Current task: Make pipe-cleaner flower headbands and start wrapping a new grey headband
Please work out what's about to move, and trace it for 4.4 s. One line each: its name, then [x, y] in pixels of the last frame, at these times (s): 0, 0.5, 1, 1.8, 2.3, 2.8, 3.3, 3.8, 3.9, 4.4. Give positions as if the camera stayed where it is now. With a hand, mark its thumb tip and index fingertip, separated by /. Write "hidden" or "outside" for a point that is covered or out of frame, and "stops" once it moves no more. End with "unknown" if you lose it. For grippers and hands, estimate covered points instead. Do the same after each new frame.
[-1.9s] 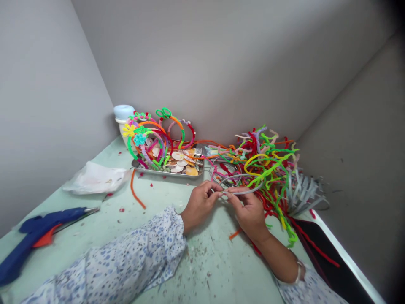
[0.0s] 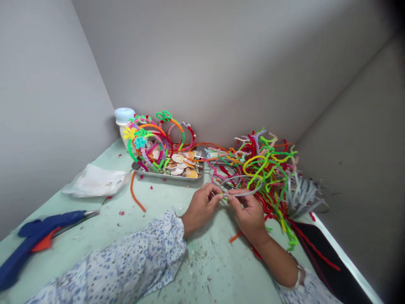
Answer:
grey headband: [244, 186] [243, 190] [243, 188] [240, 186] [243, 189] [231, 191] [224, 188] [221, 190] [219, 188] [215, 188]
lime green pipe cleaner: [256, 175] [257, 174] [257, 173] [254, 171] [257, 173] [245, 173] [236, 178] [237, 182] [236, 185] [231, 214]
left hand: [222, 196]/[223, 197] [221, 195]/[223, 199] [221, 195]/[223, 197] [217, 192]/[220, 196] [219, 192]/[220, 198] [208, 195]/[207, 201] [203, 191]/[204, 198] [203, 190]/[203, 197] [201, 189]/[202, 196] [196, 185]/[196, 195]
right hand: [229, 197]/[230, 193] [229, 197]/[229, 193] [229, 195]/[229, 192] [227, 196]/[227, 192] [227, 195]/[225, 192] [215, 196]/[212, 195] [214, 201]/[210, 200] [211, 204]/[208, 202] [210, 206]/[208, 203] [204, 225]/[197, 212]

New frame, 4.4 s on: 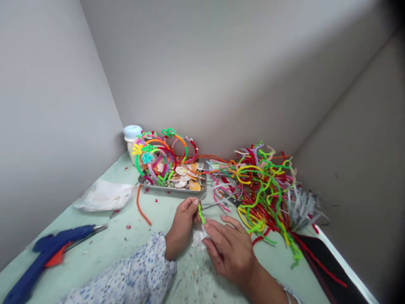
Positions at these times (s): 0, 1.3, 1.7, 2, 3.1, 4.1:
grey headband: [218, 203] [231, 211] [233, 209] [233, 207] stops
lime green pipe cleaner: [234, 229] [263, 265] [260, 263] [259, 255] [254, 227] [256, 226]
left hand: [200, 199]/[200, 208] [213, 214]/[212, 218] [213, 214]/[212, 222] stops
right hand: [209, 240]/[202, 227] [221, 215]/[219, 212] [221, 215]/[218, 213] [220, 214]/[217, 214] [219, 216]/[217, 220] [219, 215]/[217, 217]

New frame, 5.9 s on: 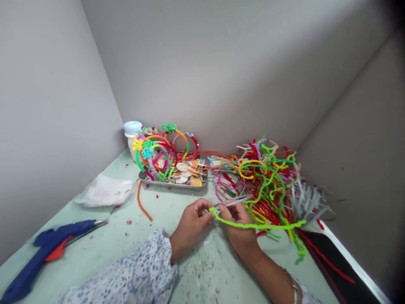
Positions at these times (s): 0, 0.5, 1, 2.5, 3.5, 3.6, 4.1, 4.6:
lime green pipe cleaner: [257, 226] [247, 199] [241, 184] [243, 184] stops
left hand: [217, 213]/[214, 211] [218, 212]/[214, 212] [217, 211]/[211, 213] [212, 208]/[210, 216] [212, 206]/[211, 213] [213, 207]/[211, 208] [213, 210]/[212, 207] [213, 210]/[214, 208]

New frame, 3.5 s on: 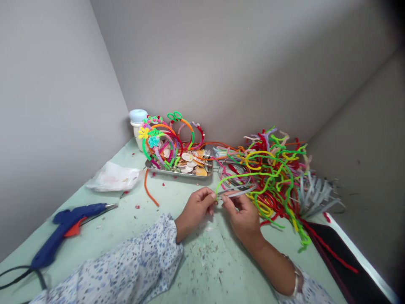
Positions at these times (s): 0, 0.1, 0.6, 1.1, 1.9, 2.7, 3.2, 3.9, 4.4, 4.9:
right hand: [224, 198]/[224, 198] [225, 196]/[225, 197] [225, 197]/[225, 195] [226, 198]/[225, 195] [225, 200]/[224, 196] [226, 199]/[224, 196] [226, 200]/[224, 197] [232, 196]/[227, 197] stops

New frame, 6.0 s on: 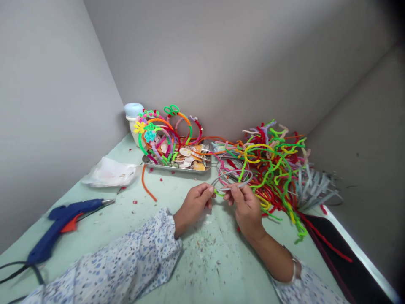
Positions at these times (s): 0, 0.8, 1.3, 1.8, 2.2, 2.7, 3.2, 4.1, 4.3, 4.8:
grey headband: [234, 181] [232, 179] [227, 174] [226, 174] [232, 181] [235, 185] [236, 183] [234, 180] stops
lime green pipe cleaner: [243, 170] [239, 169] [242, 186] [256, 191] [259, 212] [275, 226] [270, 237] [265, 224] [259, 208] [262, 190]
left hand: [215, 187]/[215, 198] [212, 186]/[211, 194] [206, 182]/[207, 189] [208, 181]/[208, 191] [213, 186]/[213, 196] [217, 191]/[215, 202] [220, 192]/[217, 205] [217, 195]/[215, 193] stops
right hand: [234, 187]/[228, 189] [228, 189]/[223, 188] [213, 215]/[207, 207] [219, 199]/[213, 195] [222, 194]/[220, 190] [229, 189]/[226, 190] [230, 190]/[226, 191] [230, 186]/[227, 189] [230, 187]/[227, 188] [229, 188]/[224, 194]

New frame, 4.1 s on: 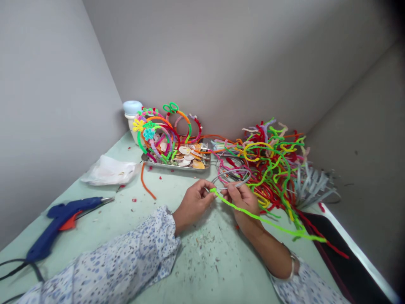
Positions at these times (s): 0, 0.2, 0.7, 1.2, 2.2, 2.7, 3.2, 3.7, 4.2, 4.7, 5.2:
lime green pipe cleaner: [264, 221] [258, 206] [261, 188] [255, 172] [249, 164] [249, 164] [245, 162] [246, 164] stops

